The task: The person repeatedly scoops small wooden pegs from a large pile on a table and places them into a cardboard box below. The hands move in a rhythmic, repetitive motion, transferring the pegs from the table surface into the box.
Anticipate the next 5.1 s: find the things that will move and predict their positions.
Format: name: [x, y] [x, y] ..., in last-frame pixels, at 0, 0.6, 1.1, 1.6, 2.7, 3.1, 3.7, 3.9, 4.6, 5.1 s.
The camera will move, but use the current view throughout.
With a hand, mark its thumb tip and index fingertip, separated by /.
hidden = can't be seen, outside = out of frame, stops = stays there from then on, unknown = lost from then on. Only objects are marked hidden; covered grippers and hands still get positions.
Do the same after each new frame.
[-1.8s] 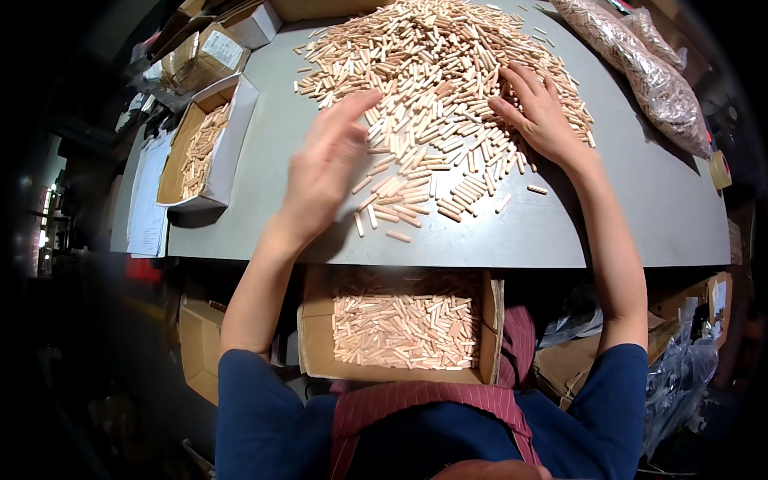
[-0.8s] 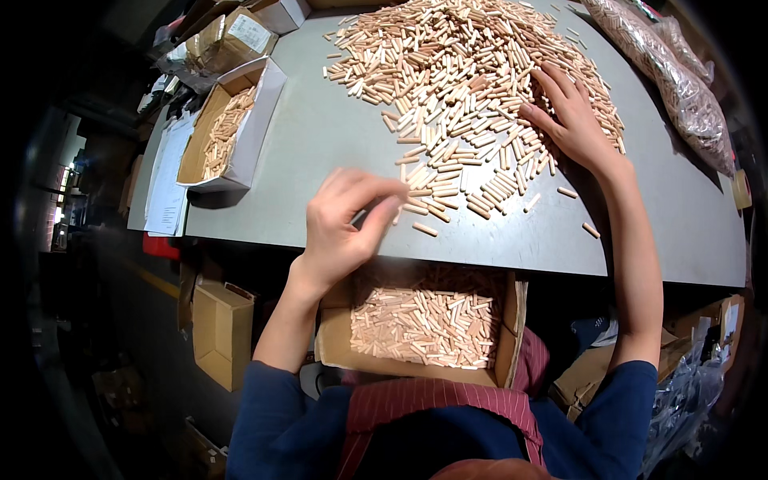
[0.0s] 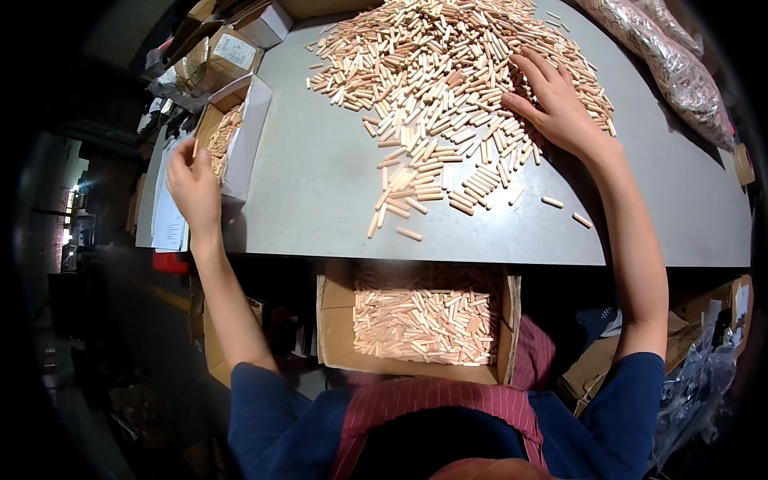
bunch of wooden pegs: [413, 191] [413, 191] [429, 190] [412, 200] [414, 217] [415, 216] hidden hidden hidden hidden
bunch of wooden pegs: hidden hidden hidden hidden hidden hidden [406, 170] [425, 164] [401, 214] [382, 215]
left hand: [201, 147]/[193, 139] [574, 284]/[592, 207] [496, 273]/[505, 202] [407, 248]/[395, 182] [333, 231]/[356, 212] [427, 260]/[411, 180] [389, 250]/[414, 220] [441, 197]/[439, 129] [401, 265]/[399, 188] [315, 161]/[351, 136]
right hand: [505, 97]/[513, 54] [518, 84]/[523, 54] [517, 94]/[520, 65] stops

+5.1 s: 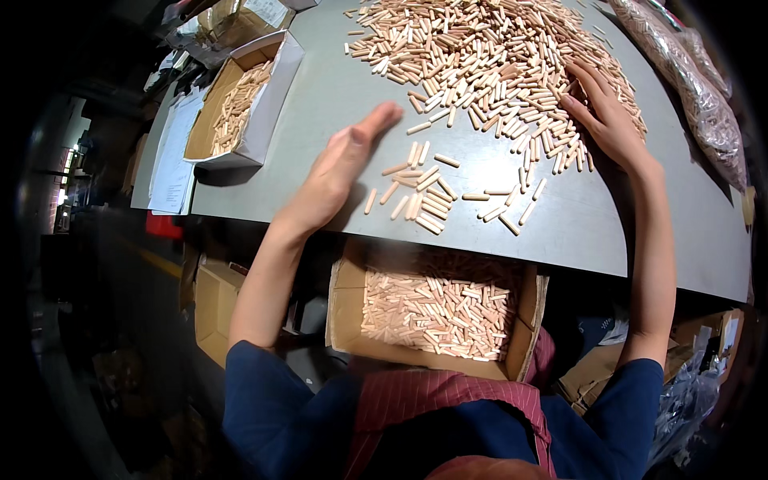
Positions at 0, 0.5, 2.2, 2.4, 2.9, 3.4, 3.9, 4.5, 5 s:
bunch of wooden pegs: [425, 194] [425, 194] [512, 243] hidden hidden hidden hidden hidden hidden
bunch of wooden pegs: hidden hidden hidden [474, 107] [482, 95] [467, 163] [456, 152] [462, 174] [462, 174]
left hand: [361, 128]/[390, 109] [319, 96]/[410, 111] [462, 297]/[501, 268] [440, 206]/[462, 195] [507, 128]/[507, 78] [467, 231]/[485, 166] [474, 205]/[476, 130] [540, 114]/[527, 93] [416, 47]/[413, 46]

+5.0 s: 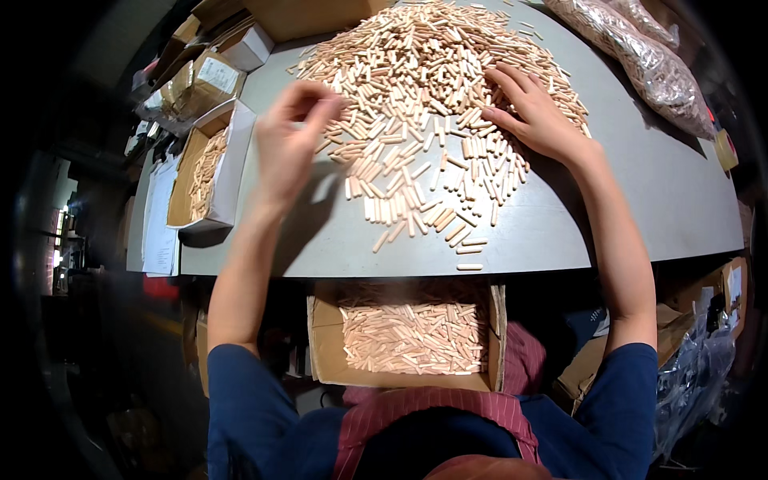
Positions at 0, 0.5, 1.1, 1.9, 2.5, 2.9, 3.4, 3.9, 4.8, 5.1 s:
bunch of wooden pegs: [396, 202] [396, 202] [392, 216] [386, 216] [386, 216] [385, 217] [384, 223] [384, 223] [399, 232] [409, 252]
left hand: [336, 100]/[335, 98] [234, 184]/[224, 158] [397, 281]/[388, 200] [338, 162]/[328, 160] [302, 205]/[303, 178] [355, 214]/[370, 190] [324, 219]/[341, 195] [333, 246]/[350, 232] [362, 224]/[389, 196] [368, 264]/[391, 259]

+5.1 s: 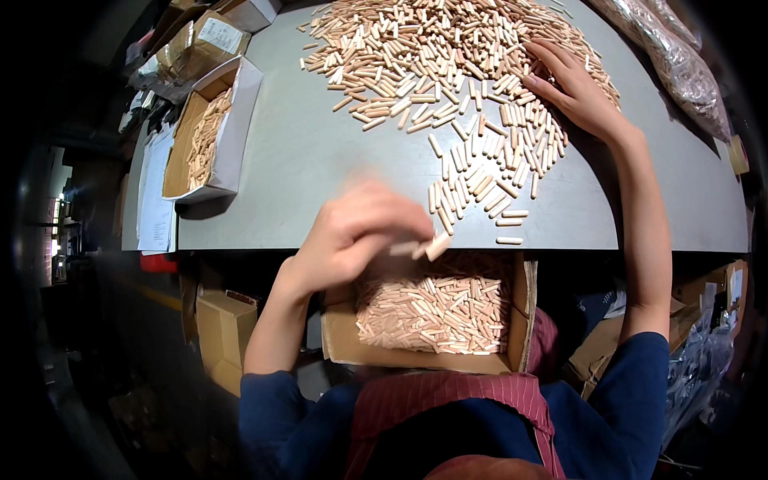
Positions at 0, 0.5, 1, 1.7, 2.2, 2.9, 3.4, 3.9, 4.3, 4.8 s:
bunch of wooden pegs: [439, 222] [471, 188] hidden hidden hidden hidden hidden hidden hidden hidden
bunch of wooden pegs: hidden [513, 170] [513, 170] [504, 161] [435, 198] [417, 206] [438, 230] [426, 236] hidden hidden
bunch of wooden pegs: hidden hidden hidden hidden hidden hidden hidden hidden [394, 112] [412, 101]
left hand: [393, 233]/[420, 229] [442, 229]/[479, 193] [399, 277]/[425, 263] [539, 259]/[542, 162] [449, 298]/[470, 210] [298, 158]/[362, 142] [440, 200]/[478, 197] [359, 116]/[447, 147] [421, 193]/[458, 229] [404, 88]/[401, 53]

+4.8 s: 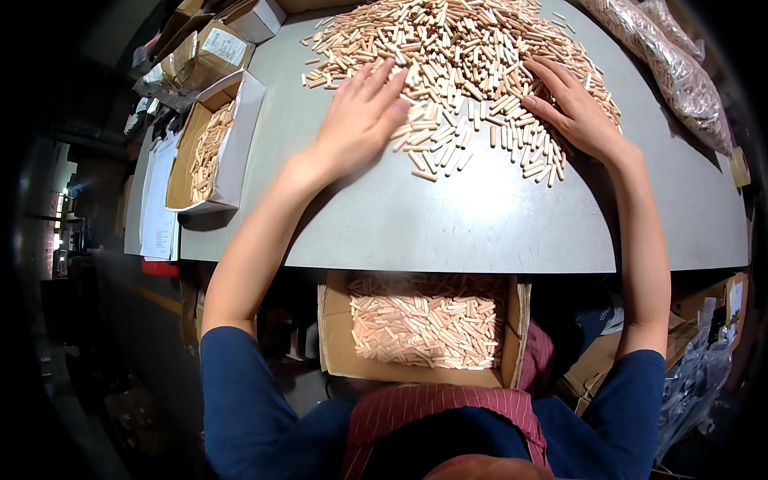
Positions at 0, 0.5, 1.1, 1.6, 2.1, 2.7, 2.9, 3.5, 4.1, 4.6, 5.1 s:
bunch of wooden pegs: [410, 120] [435, 184] [428, 208] [433, 210] [417, 210] [417, 210] [417, 209] [418, 208] [415, 213] [414, 229] [414, 229]
left hand: [403, 107]/[400, 70] [454, 236]/[456, 161] [433, 262]/[431, 170] [438, 250]/[447, 175] [317, 201]/[321, 159] [348, 214]/[355, 169] [372, 227]/[378, 180] [387, 204]/[390, 159] [374, 182]/[390, 148] [371, 199]/[378, 161] [323, 172]/[352, 148]

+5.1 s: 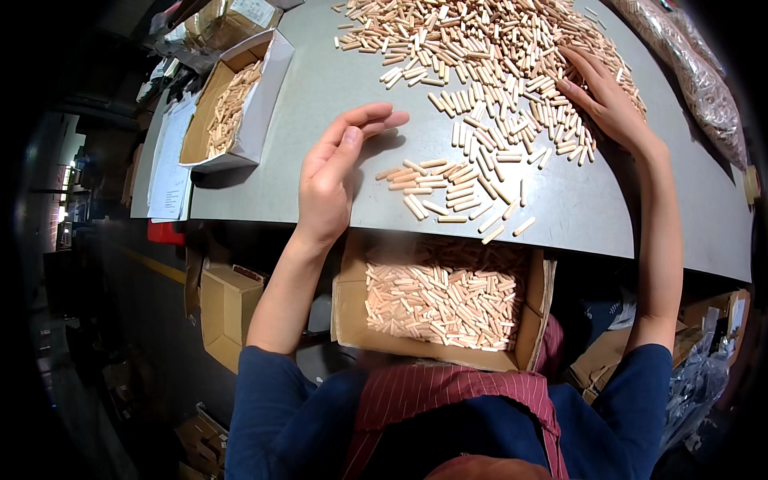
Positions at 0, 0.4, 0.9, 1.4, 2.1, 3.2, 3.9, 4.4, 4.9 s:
bunch of wooden pegs: [446, 192] [446, 192] [465, 190] [474, 208] [503, 191] hidden hidden hidden hidden
bunch of wooden pegs: hidden hidden hidden hidden [485, 115] [502, 111] [467, 154] [475, 166] [468, 168]
left hand: [357, 127]/[388, 108] [387, 149]/[398, 117] [446, 166]/[452, 153] [440, 187]/[448, 185] [496, 251]/[543, 214] [522, 135]/[515, 74] [452, 188]/[441, 112] [465, 199]/[470, 121] [461, 189]/[449, 108]
right hand: [562, 85]/[564, 49] [563, 85]/[564, 50] [561, 86]/[563, 51] [559, 86]/[562, 50] [557, 86]/[559, 49] [552, 81]/[560, 47] [548, 84]/[551, 47] [536, 101]/[533, 61] [537, 101]/[533, 59]

